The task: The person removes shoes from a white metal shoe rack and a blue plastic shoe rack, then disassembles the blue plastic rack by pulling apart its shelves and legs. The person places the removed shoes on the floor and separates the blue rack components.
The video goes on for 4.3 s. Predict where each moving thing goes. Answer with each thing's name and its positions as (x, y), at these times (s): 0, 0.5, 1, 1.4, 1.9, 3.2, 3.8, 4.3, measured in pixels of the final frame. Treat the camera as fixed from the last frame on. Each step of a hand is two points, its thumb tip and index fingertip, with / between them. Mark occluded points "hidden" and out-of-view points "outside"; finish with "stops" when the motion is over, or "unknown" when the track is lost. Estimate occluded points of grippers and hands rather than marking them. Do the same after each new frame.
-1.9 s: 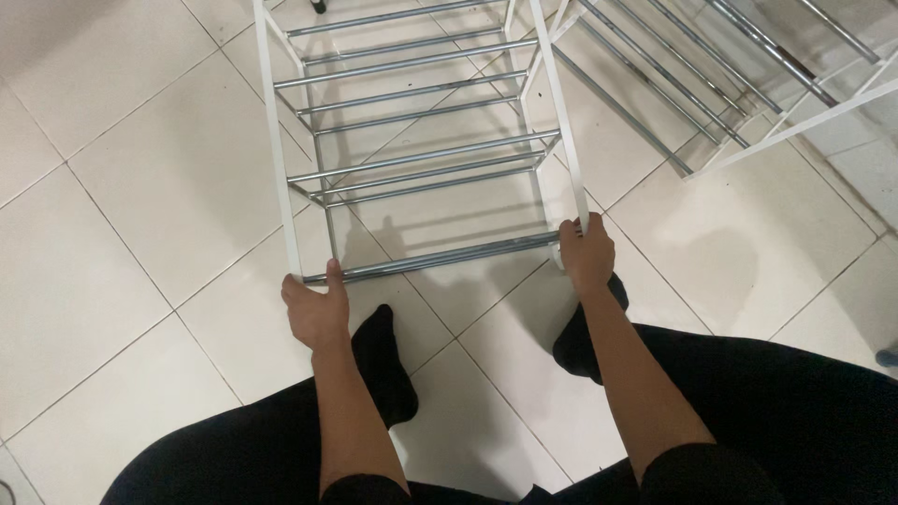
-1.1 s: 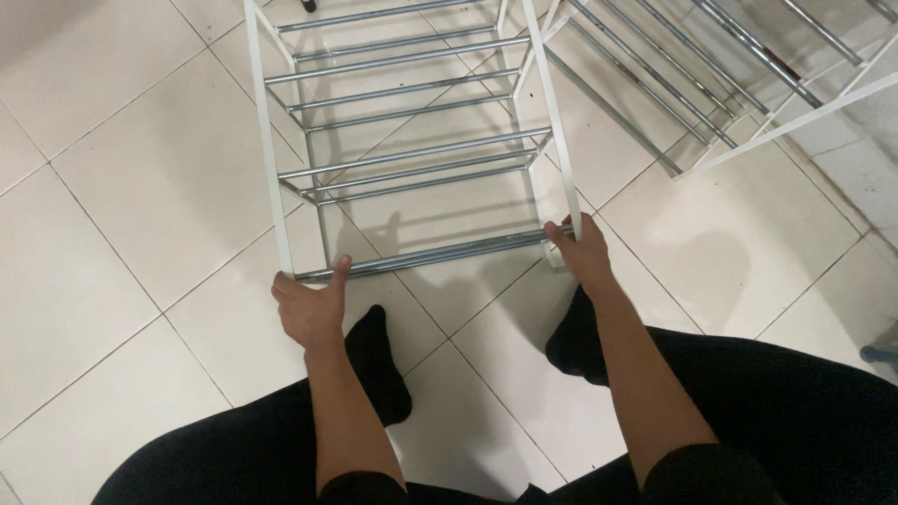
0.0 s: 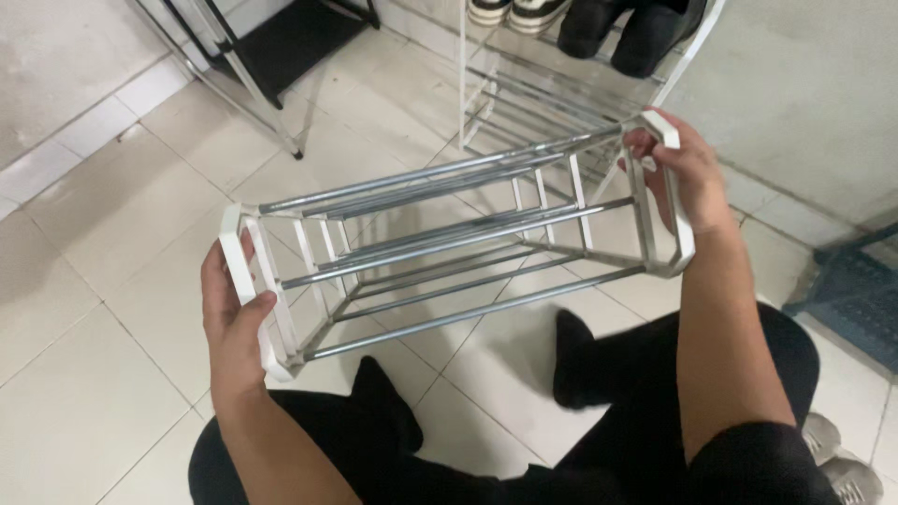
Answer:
white metal shoe rack: (452, 245) (448, 237) (453, 214) (450, 209) (447, 211) (408, 216) stops
left hand: (271, 312)/(233, 245) (254, 263)/(224, 242) (299, 279)/(253, 265) (330, 269)/(269, 254) (323, 253)/(260, 242) (714, 303)/(707, 257) (784, 475)/(792, 460) (717, 477)/(721, 455)
right hand: (657, 152)/(646, 111) (725, 200)/(670, 156) (638, 212)/(651, 202) (626, 215)/(620, 197) (614, 199)/(617, 190) (784, 303)/(832, 274) outside/(818, 494) (751, 500)/(793, 485)

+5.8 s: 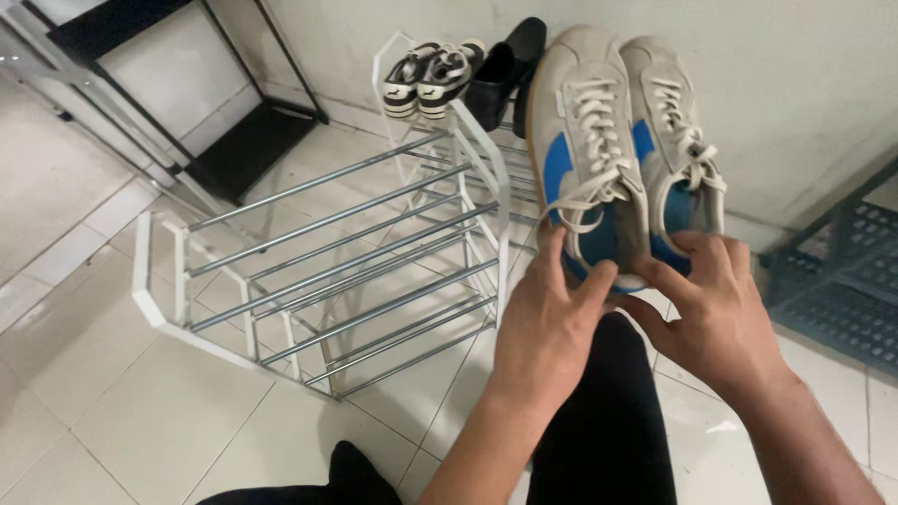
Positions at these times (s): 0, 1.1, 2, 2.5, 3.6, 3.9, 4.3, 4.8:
white metal shoe rack: (344, 267) (344, 267) (344, 267) (399, 277) (608, 264) (631, 267) (636, 256) (659, 232)
pair of grey and blue sneakers: (627, 161) (411, 171) outside stops
left hand: (614, 299)/(606, 258) (417, 262)/(395, 228) (310, 305)/(212, 322) (292, 307)/(234, 312) (515, 237)/(479, 240) (527, 276)/(505, 274) (531, 263)/(510, 261) (545, 221)/(525, 222)
right hand: (634, 307)/(629, 257) (432, 265)/(424, 222) (495, 235)/(562, 148) (533, 238)/(538, 225) outside/(878, 230) outside outside outside

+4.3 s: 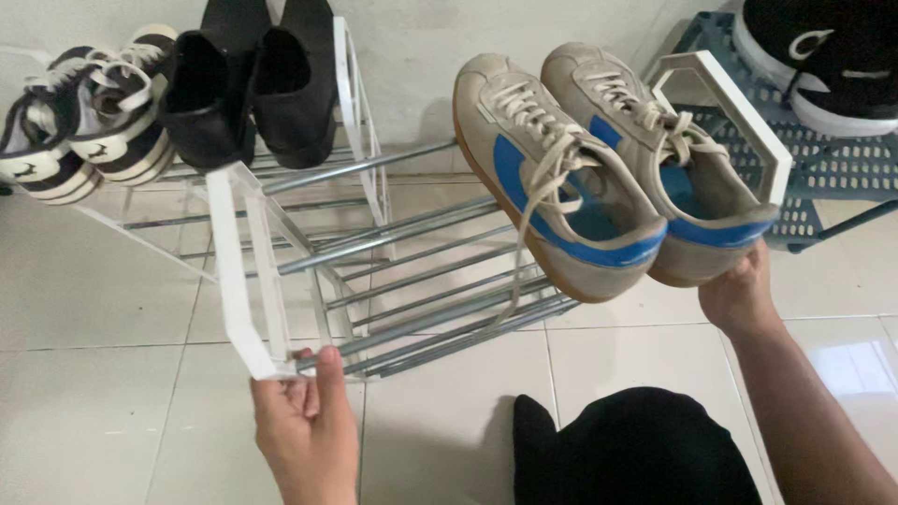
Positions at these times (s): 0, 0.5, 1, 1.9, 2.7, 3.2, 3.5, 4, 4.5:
white metal shoe rack: (449, 252) (538, 271) (545, 254) (526, 146) (509, 97) (497, 74) (490, 73) (500, 69) (500, 69)
left hand: (328, 351)/(303, 351) (326, 288)/(303, 294) (340, 227)/(322, 226) (397, 207)/(311, 177) (444, 178)/(330, 176) (435, 150)/(325, 149) (423, 154)/(321, 145) (529, 204)/(493, 165) (676, 145)/(645, 95)
right hand: (745, 262)/(713, 194) (722, 257)/(713, 196) (712, 205)/(709, 168) (630, 207)/(713, 162) (602, 168)/(643, 148) (594, 142)/(633, 121) (588, 143)/(622, 117) (642, 167)/(663, 143) (686, 160)/(716, 136)

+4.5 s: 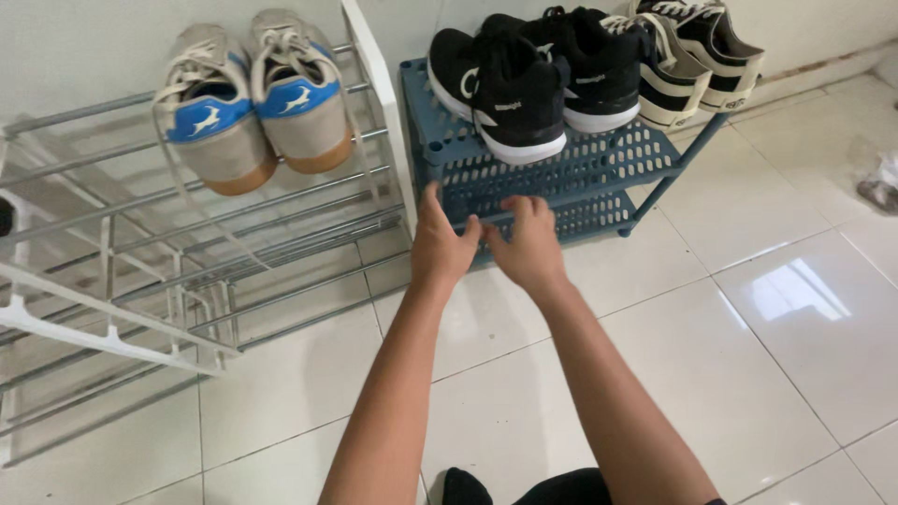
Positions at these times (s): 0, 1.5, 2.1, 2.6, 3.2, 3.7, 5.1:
blue plastic shoe rack: (561, 168) (540, 228) (511, 279) (466, 345) (365, 403) (255, 496) (175, 500)
left hand: (475, 218)/(431, 177) (530, 272)/(509, 221) (484, 324)/(431, 289) (317, 422)/(285, 397) outside outside outside
right hand: (489, 229)/(508, 201) (535, 220)/(544, 229) (504, 304)/(515, 304) (460, 465)/(460, 450) (562, 315)/(583, 279) (402, 361)/(399, 342) (271, 333)/(278, 320)

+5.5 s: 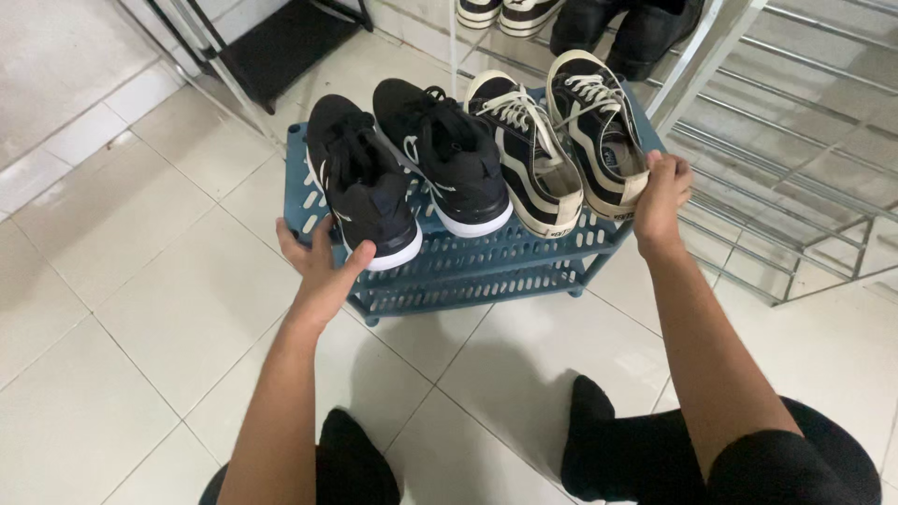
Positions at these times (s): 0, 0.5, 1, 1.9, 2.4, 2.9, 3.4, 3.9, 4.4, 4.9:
blue plastic shoe rack: (474, 241) (487, 185) stops
pair of black sneakers with white stripes: (561, 143) (561, 143) (541, 114) (696, 151) (730, 297) (679, 324) (671, 323) (650, 350) stops
black running shoe with white sole: (362, 180) (362, 180) (362, 180) (362, 180) (362, 180) (362, 180) (362, 180) (362, 180) (362, 172) (378, 145)
black running shoe with white sole: (446, 154) (446, 154) (446, 154) (446, 154) (446, 154) (446, 154) (446, 154) (446, 154) (418, 180) (463, 157)
left hand: (372, 247)/(330, 218) (385, 215)/(304, 184) (417, 211)/(341, 147) (564, 261)/(563, 213) (664, 363)/(681, 318) (633, 381)/(645, 352) (617, 389)/(622, 360) (540, 295)/(537, 264) (423, 233)/(351, 166) (443, 227)/(379, 182)
right hand: (657, 158)/(658, 160) (615, 154)/(646, 114) (545, 217)/(555, 158) (650, 261)/(693, 242) (679, 352)/(705, 343) (640, 378)/(657, 358) (630, 373)/(640, 365) (573, 270)/(600, 249) (455, 220)/(477, 139) (491, 219)/(531, 180)

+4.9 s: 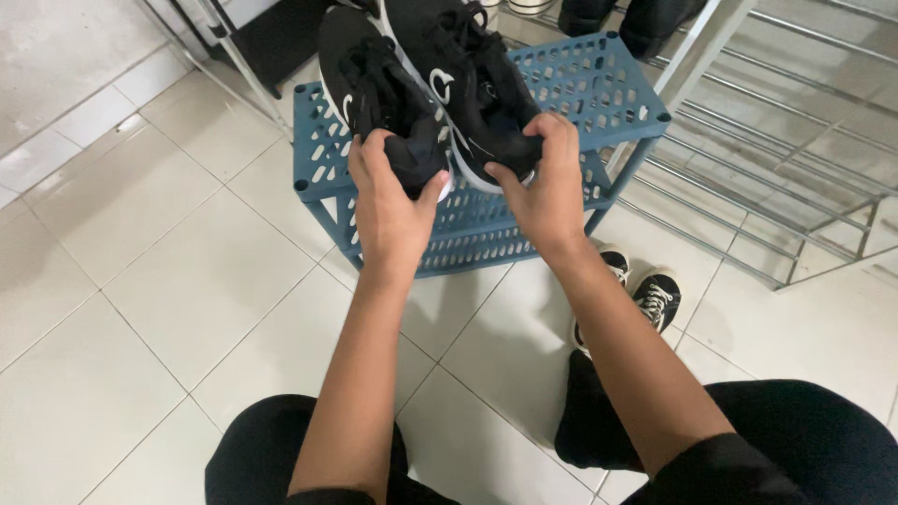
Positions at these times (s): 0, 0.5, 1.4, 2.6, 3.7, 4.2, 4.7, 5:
black running shoe with white sole: (382, 101) (598, 153) (637, 299) (653, 279) (646, 281) (658, 282) (624, 294) (624, 294)
black running shoe with white sole: (470, 84) (715, 164) (702, 302) (714, 291) (718, 286) (667, 319) stops
left hand: (447, 178)/(385, 131) (628, 274)/(602, 225) (650, 362)/(648, 325) (665, 332)/(641, 289) (645, 327)/(631, 297) (617, 301)/(601, 271) (373, 226)/(298, 232) (352, 214)/(304, 206)
right hand: (493, 170)/(532, 127) (687, 260)/(766, 260) (688, 338)/(718, 324) (680, 334)/(735, 308) (669, 325)/(718, 298) (644, 292)/(680, 259) (623, 173)/(678, 113) (612, 167)/(640, 130)

